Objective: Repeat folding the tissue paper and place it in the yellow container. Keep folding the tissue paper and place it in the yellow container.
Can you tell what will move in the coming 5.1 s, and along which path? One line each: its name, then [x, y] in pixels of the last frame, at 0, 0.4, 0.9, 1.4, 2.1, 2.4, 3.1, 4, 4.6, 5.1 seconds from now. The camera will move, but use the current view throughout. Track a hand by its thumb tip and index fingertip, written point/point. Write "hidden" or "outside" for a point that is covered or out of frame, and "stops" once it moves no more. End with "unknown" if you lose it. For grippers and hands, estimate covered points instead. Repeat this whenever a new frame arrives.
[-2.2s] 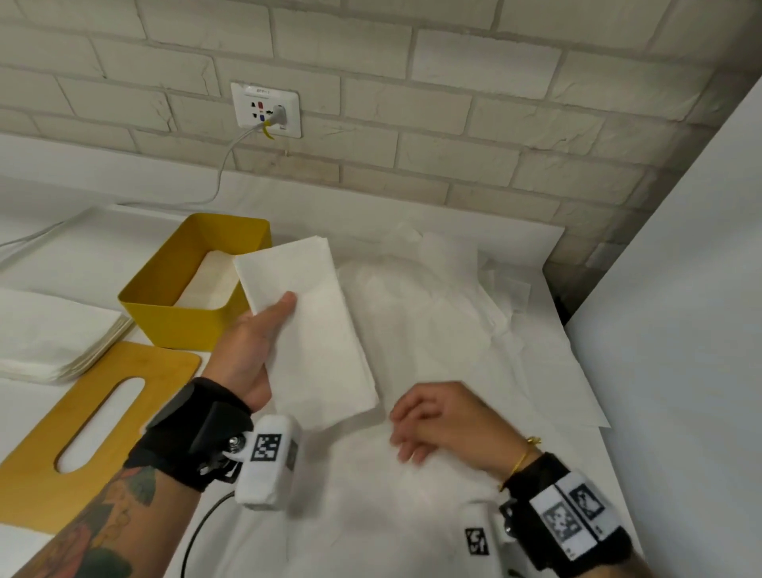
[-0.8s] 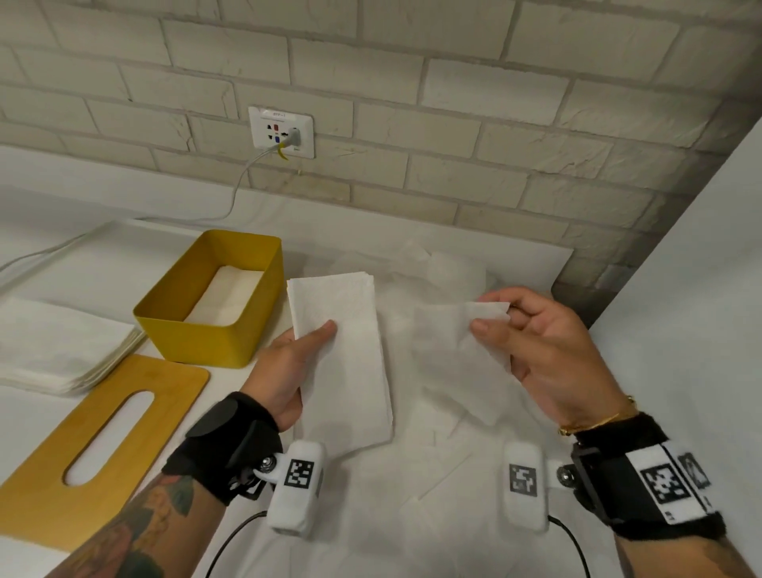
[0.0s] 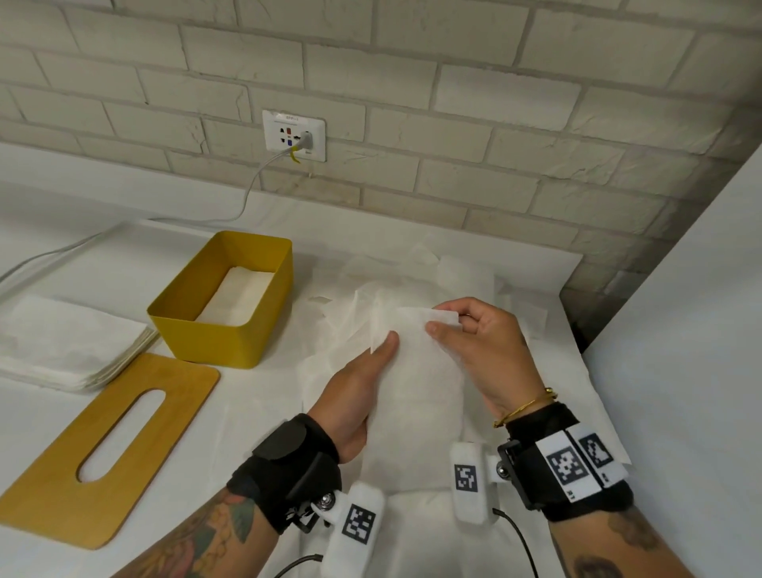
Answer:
stack of folded white tissues: [411, 403] [374, 373] [341, 375] [323, 379] [367, 373] [376, 378] [370, 364] [374, 327] [267, 271] [243, 291]
white tissue sheet: hidden hidden [455, 386] [428, 404] [378, 379] hidden hidden hidden hidden hidden
left hand: [389, 332]/[422, 340] [349, 312]/[373, 322] [308, 318]/[327, 320] [292, 322]/[313, 324] [337, 314]/[369, 323] [328, 310]/[371, 324] [355, 317]/[378, 327] [341, 354]/[335, 314] [164, 319]/[174, 307] [153, 311]/[159, 317]
right hand: [428, 322]/[432, 309] [387, 447]/[402, 414] [475, 346]/[468, 335] [402, 372]/[395, 367] [389, 330]/[393, 324] [392, 336]/[393, 331] [388, 374]/[399, 340] [373, 327]/[364, 306] [266, 271]/[264, 250] [239, 280]/[259, 279]

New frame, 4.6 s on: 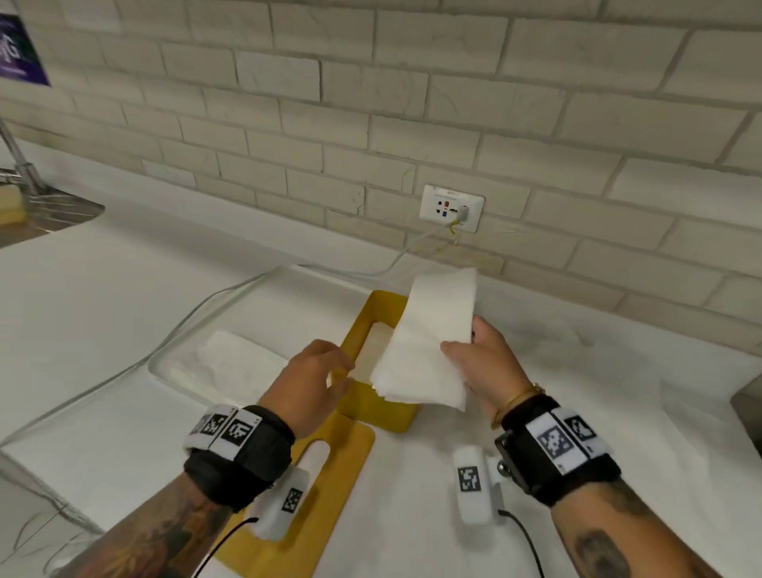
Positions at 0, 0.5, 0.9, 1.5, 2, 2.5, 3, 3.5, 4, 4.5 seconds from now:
stack of folded white tissues: [429, 340] [385, 347] [382, 351] [387, 336] [396, 357] stops
stack of folded white tissues: hidden hidden hidden hidden hidden outside [432, 571] [426, 485] [459, 476] [489, 468]
white tissue sheet: hidden hidden hidden hidden hidden hidden hidden [548, 485] [516, 467] hidden
left hand: [349, 379]/[354, 367] [339, 369]/[340, 374] [339, 368]/[343, 372] [339, 374]/[344, 377] [457, 479]/[460, 475] [432, 558]/[389, 492] [419, 534]/[390, 538] [418, 458]/[409, 440] [456, 441]/[463, 406] [451, 415]/[475, 415]
right hand: [445, 346]/[441, 325] [396, 342]/[408, 341] [383, 356]/[418, 340] [348, 358]/[350, 373] [593, 462]/[584, 462] outside/[560, 577] [538, 461]/[523, 442] [516, 434]/[520, 442] [530, 408]/[520, 398] [513, 417]/[512, 414]

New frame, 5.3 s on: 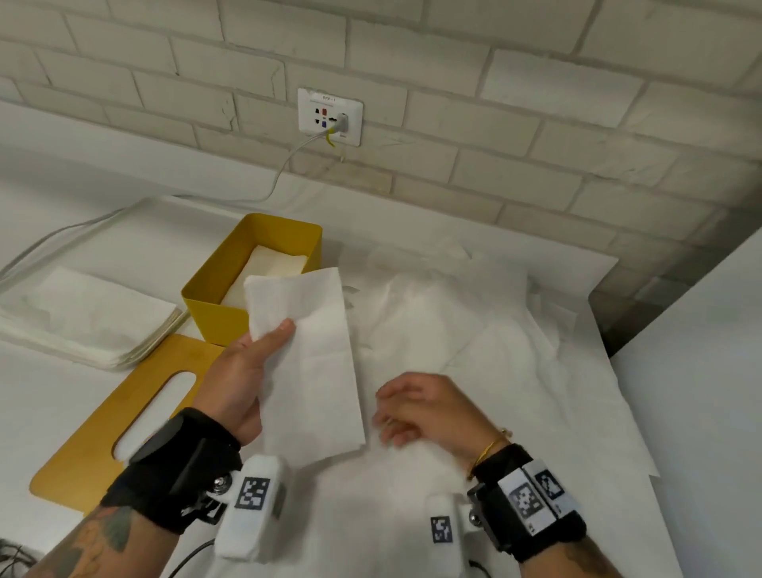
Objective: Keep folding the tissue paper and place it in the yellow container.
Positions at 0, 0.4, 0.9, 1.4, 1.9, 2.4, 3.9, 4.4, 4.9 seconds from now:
stack of folded white tissues: [306, 364] [326, 390] [340, 416] [340, 363] [330, 348] [335, 359] [327, 376] [321, 378] [347, 382]
white tissue sheet: hidden [448, 376] [399, 379] [326, 452] [360, 434] [380, 420] hidden hidden hidden
white tissue sheet: hidden hidden hidden hidden hidden hidden [437, 382] [415, 293] [350, 369]
left hand: [292, 321]/[308, 315] [315, 344]/[333, 340] [334, 351]/[356, 355] [339, 349]/[351, 357] [318, 337]/[332, 344] [319, 336]/[341, 344] [300, 325]/[320, 330] [292, 327]/[315, 333] [314, 332]/[351, 343]
right hand: [381, 404]/[380, 399] [459, 317]/[468, 331] [415, 321]/[430, 272] [371, 384]/[375, 367] [396, 372]/[372, 373] [450, 348]/[400, 338] [443, 376]/[437, 337] [439, 303]/[446, 315] [362, 346]/[376, 294]

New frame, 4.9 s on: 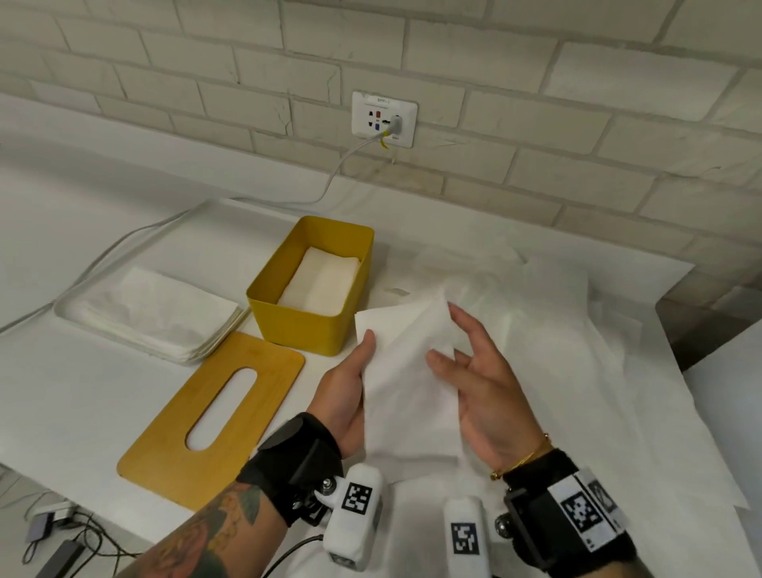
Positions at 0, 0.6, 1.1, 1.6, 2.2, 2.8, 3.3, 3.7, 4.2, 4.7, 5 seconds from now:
stack of folded white tissues: [407, 387] [410, 399] [398, 382] [402, 394] [407, 397] [421, 401] [417, 395] [404, 378] [403, 382] [406, 382] [394, 384]
white tissue sheet: hidden hidden hidden [534, 386] [553, 329] [430, 404] hidden hidden hidden hidden hidden
white tissue sheet: hidden hidden hidden hidden hidden hidden hidden hidden [504, 410] [464, 325] [449, 360]
left hand: [373, 336]/[408, 348] [355, 324]/[404, 338] [382, 332]/[401, 337] [385, 340]/[397, 338] [385, 340]/[398, 340] [366, 323]/[418, 340] [399, 338]/[421, 347] [382, 325]/[395, 328] [380, 333]/[391, 335] [384, 329]/[402, 333] [396, 338]/[425, 339]
right hand: [427, 353]/[439, 300] [426, 374]/[447, 343] [414, 438]/[436, 382] [581, 392]/[610, 387] [562, 334]/[569, 325] [439, 367]/[458, 329] [417, 399]/[453, 347] [526, 375]/[543, 356] [529, 354]/[537, 339] [481, 348]/[466, 329] [454, 349]/[462, 282]

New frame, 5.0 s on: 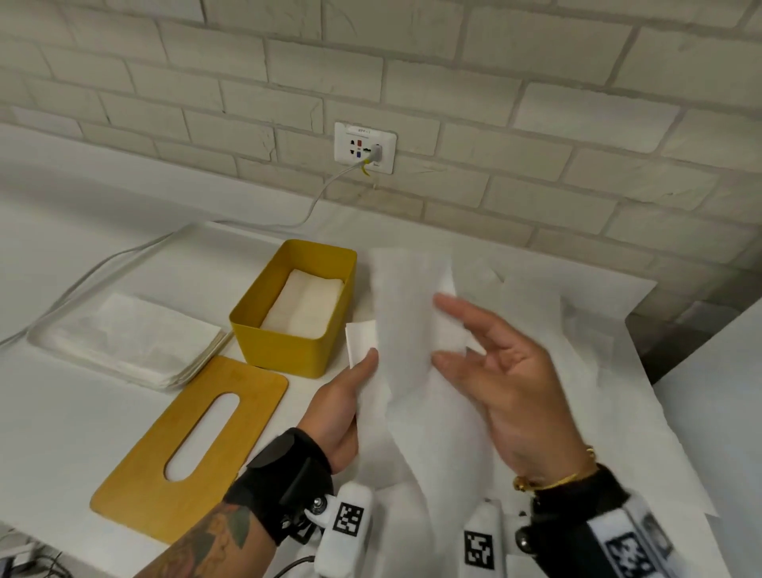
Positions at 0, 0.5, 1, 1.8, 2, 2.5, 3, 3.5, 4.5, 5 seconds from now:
stack of folded white tissues: [376, 405] [401, 407] [360, 374] [370, 391] [373, 400] [387, 401] [384, 402] [383, 394] [380, 404] [345, 393]
white tissue sheet: hidden hidden hidden [463, 341] [422, 348] [392, 407] hidden hidden hidden hidden
white tissue sheet: hidden hidden hidden hidden hidden hidden hidden [548, 424] [483, 433] [451, 449]
left hand: [377, 359]/[406, 359] [367, 340]/[406, 351] [344, 329]/[359, 327] [353, 344]/[370, 346] [356, 346]/[379, 347] [332, 329]/[387, 337] [367, 346]/[390, 353] [364, 342]/[380, 342] [360, 355]/[374, 358] [323, 350]/[342, 351]
right hand: [431, 371]/[436, 307] [414, 392]/[416, 349] [468, 407]/[467, 393] [485, 337]/[493, 331] [463, 331]/[461, 276] [418, 363]/[426, 342] [395, 403]/[423, 373] [565, 392]/[579, 392] [488, 397]/[494, 378] [427, 424]/[457, 411]

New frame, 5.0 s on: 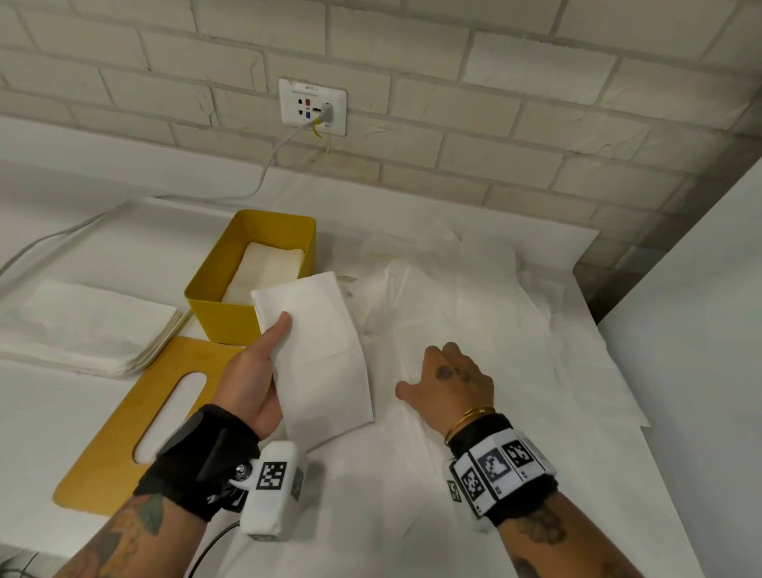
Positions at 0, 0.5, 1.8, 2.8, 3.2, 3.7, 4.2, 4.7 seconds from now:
stack of folded white tissues: [316, 358] [314, 363] [396, 379] [371, 369] [319, 340] [268, 287] [262, 267] [258, 272]
white tissue sheet: [423, 399] [423, 398] [402, 378] hidden hidden hidden hidden hidden
left hand: [289, 317]/[308, 317] [289, 321]/[311, 325] [340, 316]/[387, 322] [358, 329]/[375, 325] [298, 287]/[322, 291] [242, 222]/[274, 237] [186, 290]/[194, 272] [183, 287]/[191, 270]
right hand: [398, 379]/[426, 364] [404, 378]/[425, 380] [431, 359]/[415, 345] [388, 297]/[382, 295] [336, 380]/[333, 362] [280, 276]/[287, 248] [284, 255]/[285, 242] [277, 263]/[289, 264]

